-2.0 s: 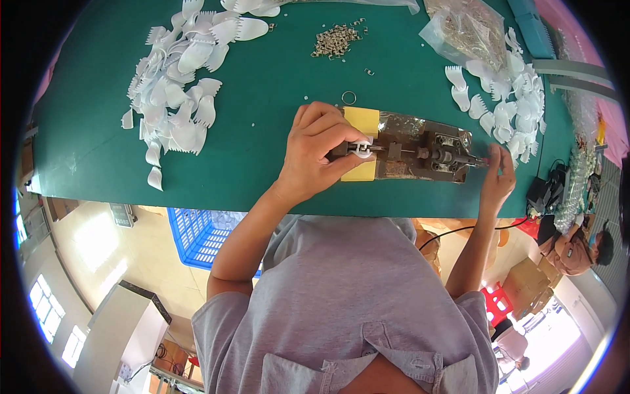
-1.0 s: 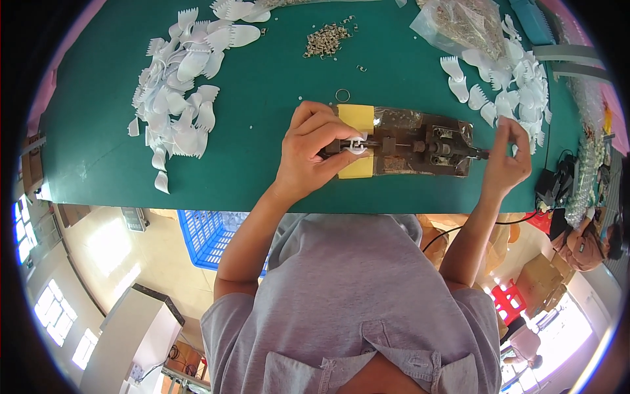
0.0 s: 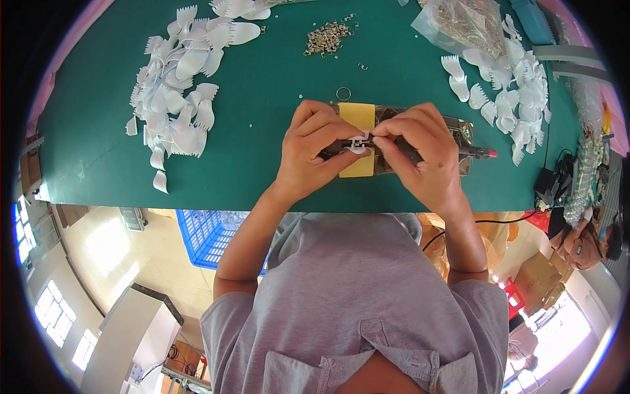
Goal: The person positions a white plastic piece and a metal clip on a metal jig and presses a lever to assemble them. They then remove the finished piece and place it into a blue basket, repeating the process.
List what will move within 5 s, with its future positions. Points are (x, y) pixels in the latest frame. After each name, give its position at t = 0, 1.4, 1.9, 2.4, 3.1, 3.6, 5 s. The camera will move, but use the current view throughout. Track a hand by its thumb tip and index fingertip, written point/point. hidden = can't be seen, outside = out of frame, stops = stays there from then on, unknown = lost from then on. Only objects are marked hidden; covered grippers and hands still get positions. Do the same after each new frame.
white toothed plastic clip half: (358, 139) (354, 123) (387, 58) (352, 128) (359, 139) stops
small metal spring: (358, 145) hidden (345, 69) (345, 69) (345, 69) (345, 69) (364, 106)
thin metal hinge pin: (371, 140) hidden (373, 92) (373, 92) (387, 82) (374, 124) hidden
left hand: (356, 151)/(357, 135) (356, 146)/(339, 107) (362, 148)/(344, 100) (353, 136)/(345, 93) (358, 151)/(357, 134) stops
right hand: (379, 140)/(383, 132) (370, 126)/(373, 122) (398, 87)/(401, 79) (372, 131)/(371, 121) (401, 83)/(405, 81) (389, 131)/(379, 119) (368, 102)/(371, 98)

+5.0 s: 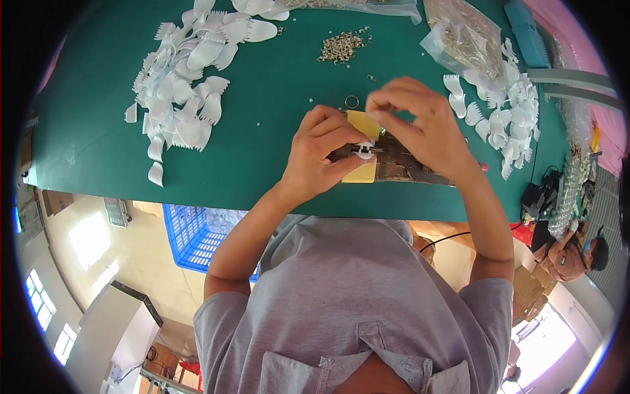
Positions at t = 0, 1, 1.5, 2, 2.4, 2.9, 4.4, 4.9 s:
red-handled press lever: (482, 167) (482, 167) (482, 167) (476, 166) (477, 167) (481, 165) (481, 165) (506, 177)
small metal spring: (372, 115) (363, 151) (362, 150) (366, 149) (362, 150) stops
right hand: (377, 112)/(379, 108) (375, 152)/(376, 150) (371, 153)/(376, 146) (482, 134)/(481, 127) (487, 152)/(486, 145) (364, 152)/(374, 144) (405, 128)/(407, 123) (532, 159)/(517, 154)

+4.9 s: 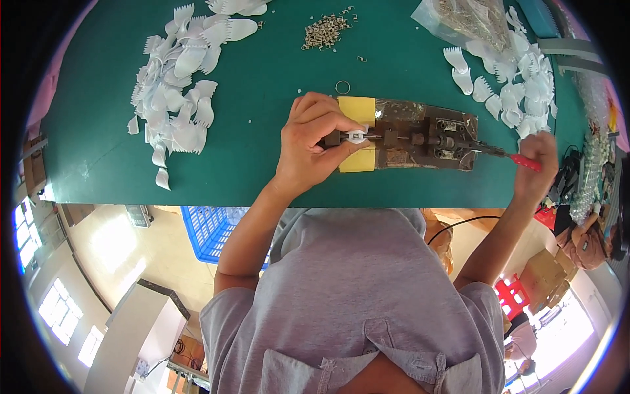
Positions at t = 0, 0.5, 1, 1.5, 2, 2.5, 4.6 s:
red-handled press lever: (522, 161) (511, 155) (500, 148) (504, 154) (493, 149) stops
white toothed plastic clip half: (356, 141) (353, 140) (228, 218) hidden hidden hidden hidden
white toothed plastic clip half: (356, 132) (353, 131) (226, 207) hidden hidden hidden hidden
white toothed plastic clip half: (162, 178) (162, 178) (162, 178) (165, 180) (357, 161) (365, 150) (359, 139)
white toothed plastic clip half: (463, 81) (463, 81) (463, 81) (463, 81) (463, 81) (437, 87) (357, 129)
left hand: (362, 145)/(356, 131) (359, 142)/(355, 128) (203, 207)/(189, 189) (164, 186)/(161, 181) (347, 162)/(350, 158) (347, 154)/(360, 146) (353, 145)/(352, 122)
right hand: (550, 140)/(533, 134) (558, 135)/(542, 141) (528, 127)/(527, 135) (524, 130)/(522, 137) (460, 85)/(475, 82) (435, 90)/(430, 76) (370, 59)/(370, 53)

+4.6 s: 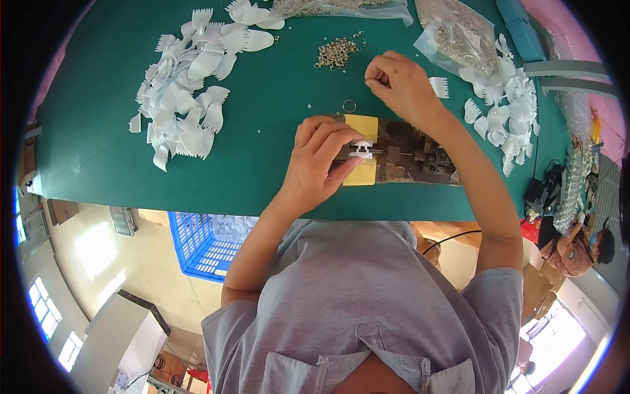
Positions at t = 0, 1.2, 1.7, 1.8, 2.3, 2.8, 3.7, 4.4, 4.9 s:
red-handled press lever: (480, 164) (480, 164) (480, 164) (480, 164) (480, 164) (480, 164) (480, 164) (508, 171) (496, 170)
white toothed plastic clip half: (361, 144) (357, 145) (357, 145) (357, 145) (355, 145) (347, 147) (359, 146) (356, 145) (361, 148)
small metal spring: (366, 82) (359, 150) (357, 150) (357, 149) (358, 151) (351, 151) (360, 151) stops
right hand: (371, 82)/(372, 77) (368, 150)/(370, 145) (368, 151)/(373, 148) (369, 148)/(372, 145) (410, 105)/(411, 103) (451, 62)/(450, 55) (379, 154)/(380, 148) (535, 159)/(520, 158) (500, 155)/(482, 151)

